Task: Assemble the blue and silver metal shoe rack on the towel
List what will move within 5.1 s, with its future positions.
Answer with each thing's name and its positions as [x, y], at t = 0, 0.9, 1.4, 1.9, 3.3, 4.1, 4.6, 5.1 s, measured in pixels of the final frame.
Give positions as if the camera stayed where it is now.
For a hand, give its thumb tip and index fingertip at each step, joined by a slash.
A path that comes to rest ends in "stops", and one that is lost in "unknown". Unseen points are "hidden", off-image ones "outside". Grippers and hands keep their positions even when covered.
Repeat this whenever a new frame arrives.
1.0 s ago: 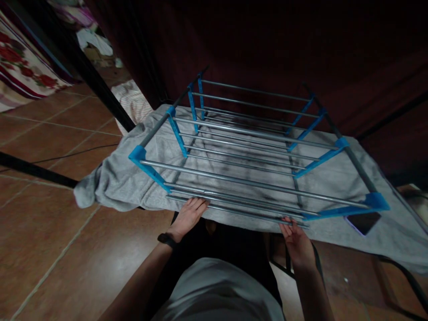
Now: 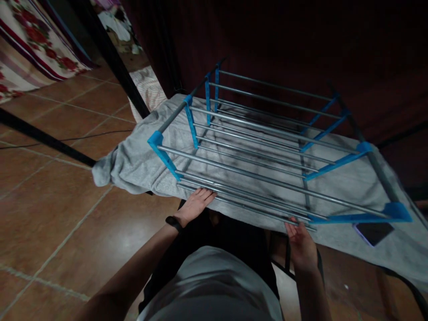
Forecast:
left hand: [207, 201]/[217, 195] [206, 200]/[216, 195] [202, 199]/[209, 193] [190, 194]/[193, 188] [181, 183]/[180, 183] [180, 182]/[180, 183] stops

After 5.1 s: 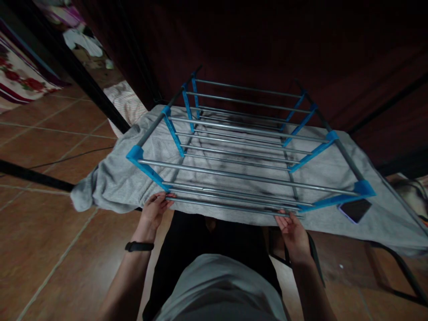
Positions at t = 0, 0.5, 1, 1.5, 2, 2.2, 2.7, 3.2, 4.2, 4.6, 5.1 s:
left hand: [166, 195]/[166, 195] [165, 195]/[164, 194] [165, 194]/[167, 193] [180, 199]/[181, 197] [197, 202]/[196, 202] [200, 202]/[200, 203] [205, 206]/[204, 207] [209, 208]/[211, 206] [207, 209]/[217, 201] stops

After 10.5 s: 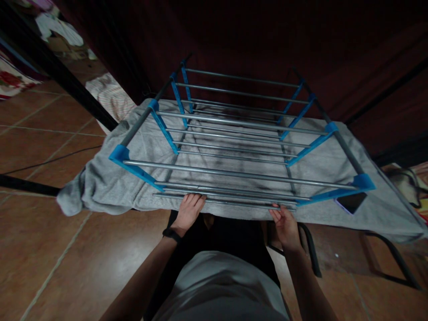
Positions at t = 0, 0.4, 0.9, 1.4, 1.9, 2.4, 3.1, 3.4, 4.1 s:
left hand: [203, 203]/[207, 199] [202, 204]/[207, 199] [203, 203]/[206, 198] [202, 204]/[206, 199] [202, 204]/[206, 198] [185, 202]/[187, 197] [165, 200]/[166, 199] [163, 203]/[166, 198] [179, 202]/[183, 199]
right hand: [282, 208]/[282, 208] [287, 207]/[283, 208] [288, 206]/[283, 206] [287, 206]/[283, 206] [285, 209]/[283, 208] [287, 208]/[285, 209] [292, 211]/[291, 209] [293, 211]/[292, 209] [289, 209]/[289, 209]

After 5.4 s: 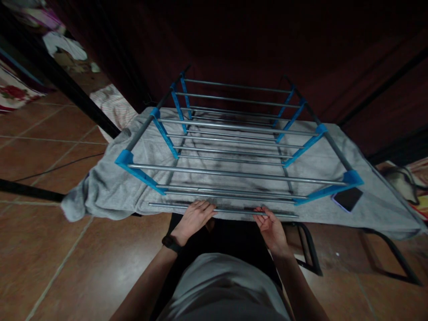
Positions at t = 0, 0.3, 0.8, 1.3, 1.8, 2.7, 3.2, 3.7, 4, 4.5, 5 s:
silver metal rod: [223, 210] [232, 213] [288, 209] [299, 197] [225, 213] [226, 211] [226, 210] [225, 207] [226, 206] stops
left hand: [215, 214]/[214, 210] [220, 216]/[220, 212] [222, 219]/[225, 210] [215, 222]/[223, 215] [214, 222]/[225, 214] [205, 213]/[202, 209] [204, 212]/[201, 210] [204, 211]/[201, 208] [198, 207]/[197, 205] [185, 204]/[186, 200] [181, 204]/[183, 200]
right hand: [265, 210]/[265, 209] [251, 217]/[251, 212] [282, 208]/[274, 206] [280, 207]/[276, 198] [232, 216]/[226, 212] [283, 216]/[282, 207] [286, 213]/[304, 208] [287, 210]/[287, 208] [287, 208]/[287, 209] stops

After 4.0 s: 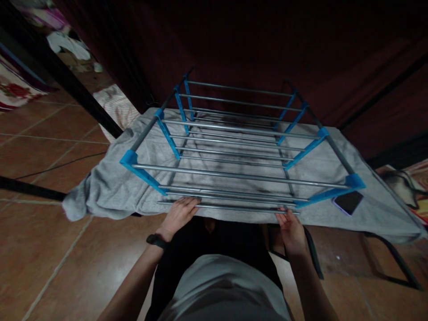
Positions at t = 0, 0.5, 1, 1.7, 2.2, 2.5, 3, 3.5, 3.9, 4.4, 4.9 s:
left hand: [199, 208]/[199, 206] [187, 204]/[188, 201] [183, 204]/[185, 201] stops

